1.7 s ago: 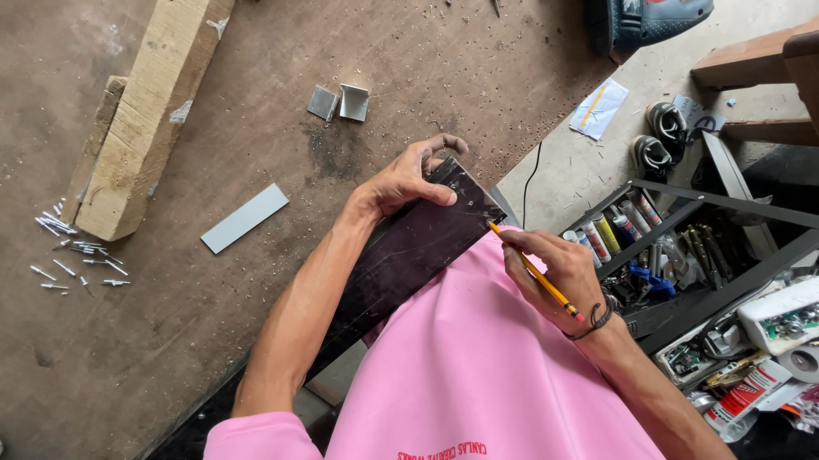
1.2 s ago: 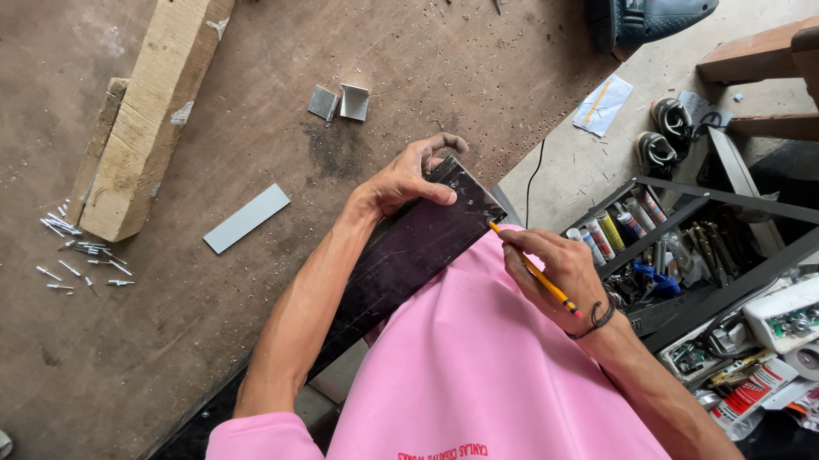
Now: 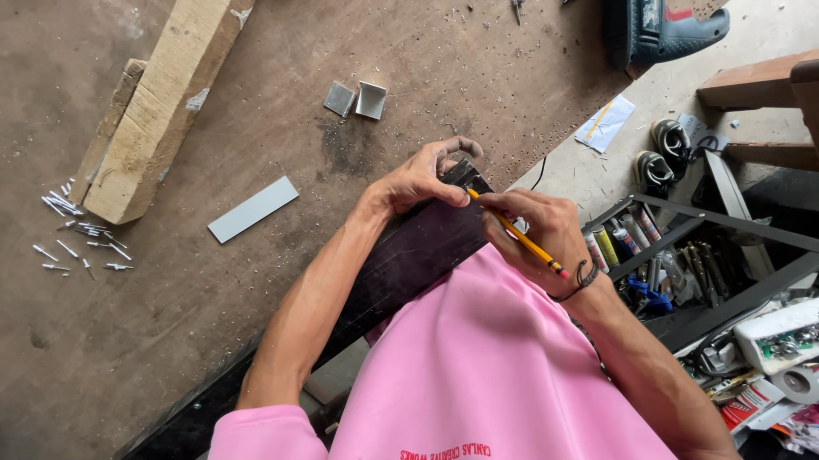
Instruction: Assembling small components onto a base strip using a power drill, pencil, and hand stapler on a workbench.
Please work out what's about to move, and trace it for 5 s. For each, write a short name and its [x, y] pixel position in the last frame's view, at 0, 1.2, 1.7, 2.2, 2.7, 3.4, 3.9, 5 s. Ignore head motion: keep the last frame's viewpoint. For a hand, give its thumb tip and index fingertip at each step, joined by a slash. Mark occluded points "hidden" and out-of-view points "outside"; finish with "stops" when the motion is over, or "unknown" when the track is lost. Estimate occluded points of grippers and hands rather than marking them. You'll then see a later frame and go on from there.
long black metal strip: [346, 313] [355, 301] [343, 298] [340, 290] [301, 310] stops
yellow pencil: [518, 234] [548, 195] [562, 163] [586, 183] [557, 203] [527, 61] [487, 65] [487, 65]
long aluminium angle bracket: hidden [493, 186] [522, 162] [547, 165] [510, 187] [505, 206] [516, 176] [517, 173]
blue corded power drill: [650, 31] [650, 31] [650, 31] [650, 31] [650, 31] [650, 31] [650, 31] [693, 179]
left hand: [466, 203]/[478, 159] [465, 200]/[477, 156] [463, 193]/[467, 151] [464, 163]/[453, 137] [524, 249]/[485, 187] [518, 227]/[495, 205] [507, 213]/[490, 181] [526, 171]/[530, 172]
right hand: [485, 214]/[478, 205] [513, 164]/[498, 141] [529, 147]/[517, 142] [558, 161]/[547, 153] [525, 189]/[513, 169] [539, 92]/[549, 83] [616, 77]/outside [732, 204]/[698, 138]

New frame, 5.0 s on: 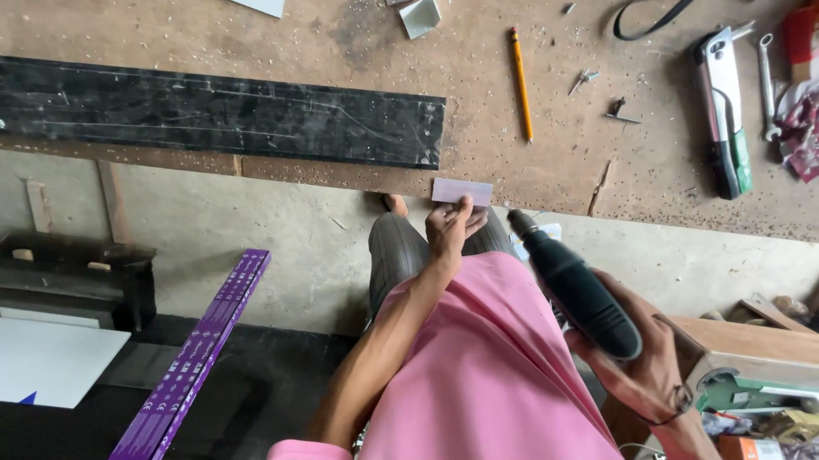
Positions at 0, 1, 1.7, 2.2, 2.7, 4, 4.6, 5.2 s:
blue corded power drill: [576, 291] [519, 260] [516, 259] [517, 238] [508, 227] [507, 230] [510, 230] [515, 226]
right hand: [576, 338]/[600, 273] [519, 304]/[543, 247] [514, 307]/[537, 245] [515, 281]/[531, 214] [512, 272]/[520, 204] [521, 277]/[515, 205] [524, 279]/[506, 212] [520, 270]/[497, 217]

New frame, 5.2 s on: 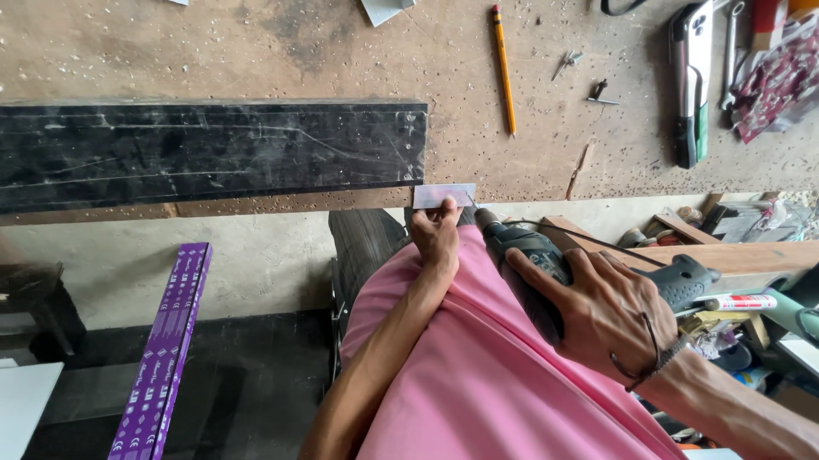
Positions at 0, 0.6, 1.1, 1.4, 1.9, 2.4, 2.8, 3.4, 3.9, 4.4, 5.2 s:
blue corded power drill: [537, 271] [547, 287] [564, 296] [534, 291] [521, 290] [519, 290] [511, 285] [506, 270] [507, 271] [510, 278] [570, 302]
left hand: [448, 198]/[450, 205] [450, 199]/[454, 202] [431, 191]/[439, 190] [451, 200]/[451, 203] [453, 201]/[448, 203] [452, 201]/[448, 204] [455, 204]/[448, 204] [456, 203]/[450, 207] [455, 203]/[450, 209] stops
right hand: [540, 307]/[511, 254] [573, 336]/[542, 267] [565, 335]/[575, 273] [537, 329]/[543, 268] [526, 325]/[530, 266] [525, 324]/[526, 268] [523, 326]/[519, 257] [522, 310]/[503, 238] [522, 312]/[504, 242] [523, 313]/[496, 250] [574, 356]/[579, 273]

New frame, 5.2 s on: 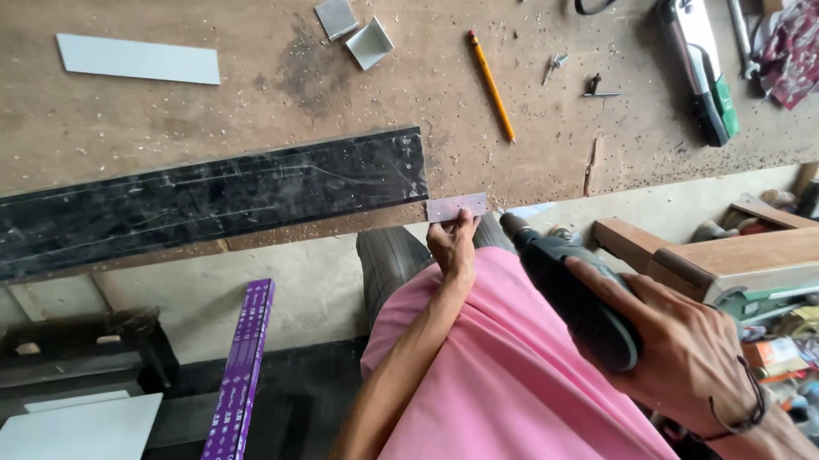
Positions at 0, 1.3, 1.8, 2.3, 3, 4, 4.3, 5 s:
blue corded power drill: [572, 291] [506, 285] [503, 285] [501, 286] [487, 279] [486, 273] [488, 269] [497, 269]
left hand: [462, 209]/[469, 217] [442, 213]/[441, 219] [444, 214]/[447, 222] [444, 213]/[446, 220] [453, 210]/[449, 216] [459, 211]/[453, 218] [460, 210]/[454, 220] [461, 216]/[457, 225]
right hand: [583, 345]/[575, 262] [514, 328]/[502, 260] [510, 325]/[496, 260] [508, 327]/[495, 261] [489, 312]/[473, 248] [484, 306]/[454, 249] [478, 293]/[452, 245] [485, 288]/[457, 249]

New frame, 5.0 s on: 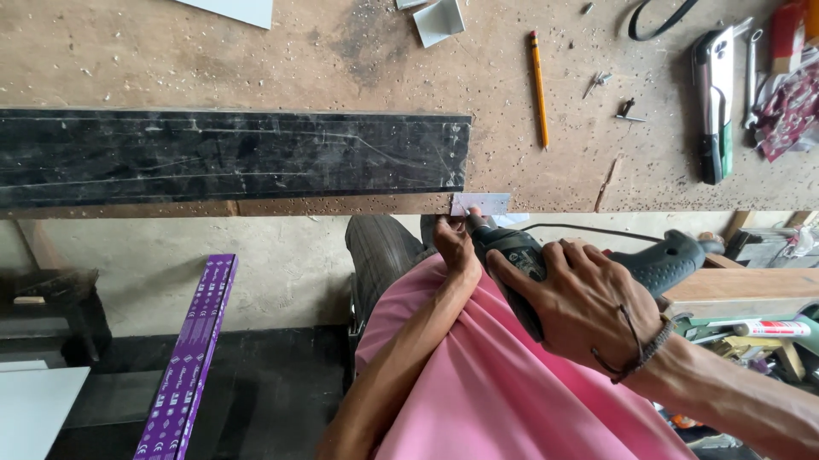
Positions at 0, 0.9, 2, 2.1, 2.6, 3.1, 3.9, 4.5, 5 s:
long black metal strip: [205, 156] [205, 156] [205, 156] [205, 156] [102, 210] [144, 209] [93, 180] [89, 186] [89, 186]
long aluminium angle bracket: [480, 204] [423, 229] [554, 178] [544, 184] [466, 176] [451, 181] [473, 150] [476, 106] [469, 88]
blue corded power drill: [522, 271] [628, 205] [652, 174] stops
hand riveter with green handle: [715, 105] [715, 105] [715, 105] [715, 105] [715, 105] [715, 105] [715, 105] [715, 105] [736, 111]
left hand: [470, 215]/[463, 223] [431, 230]/[426, 237] [556, 220]/[539, 215] [528, 223]/[520, 197] [426, 228]/[450, 138] [464, 225]/[467, 145] [451, 174]/[468, 134] [514, 150]/[518, 56] [564, 100]/[568, 96]
right hand: [517, 289]/[493, 247] [599, 244]/[622, 198] [550, 200]/[553, 192] [549, 194]/[553, 185] [490, 184]/[493, 144] [464, 185]/[436, 162] [478, 144]/[485, 148] [662, 127]/[702, 107] [704, 126]/[732, 109]

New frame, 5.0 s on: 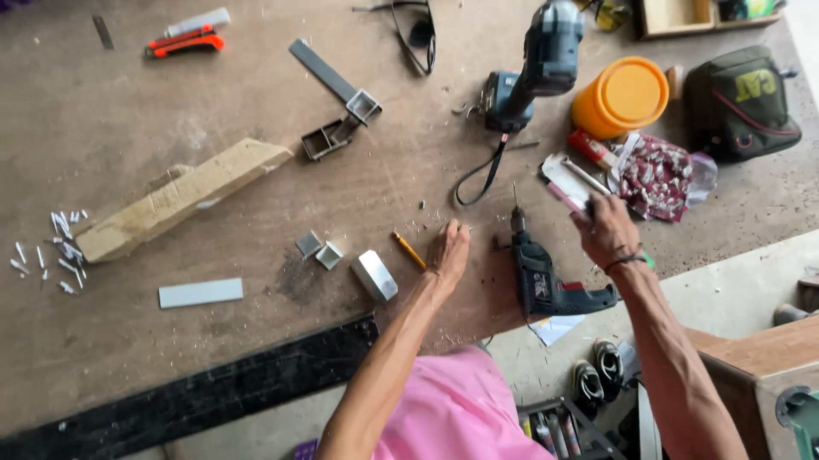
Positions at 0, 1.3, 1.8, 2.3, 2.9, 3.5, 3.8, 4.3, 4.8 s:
long black metal strip: [179, 406] [179, 406] [179, 406] [179, 406] [179, 406] [165, 411] [156, 420] [156, 430] [200, 420]
long aluminium angle bracket: [375, 276] [375, 276] [375, 276] [375, 276] [375, 276] [376, 269] [379, 348] [366, 363] [376, 366]
hand riveter with green handle: [589, 204] [400, 324] [399, 321] [418, 308] [592, 222] [573, 236] [573, 236] [573, 236] hidden
small blind rivet: hidden [350, 260] [342, 255] [381, 227] hidden hidden hidden hidden hidden
left hand: [463, 244]/[464, 241] [331, 257]/[323, 251] [360, 263]/[331, 250] [447, 307]/[376, 230] [390, 371]/[362, 299] [368, 382]/[356, 316] [359, 405]/[347, 329] [347, 413]/[352, 338] [344, 381]/[374, 355]
right hand: [577, 221]/[590, 202] [424, 296]/[413, 322] [419, 297]/[417, 318] [444, 319]/[433, 310] [560, 228]/[591, 211] [373, 284]/[364, 251] [372, 350]/[372, 312] [363, 384]/[354, 356] [377, 380]/[370, 355]

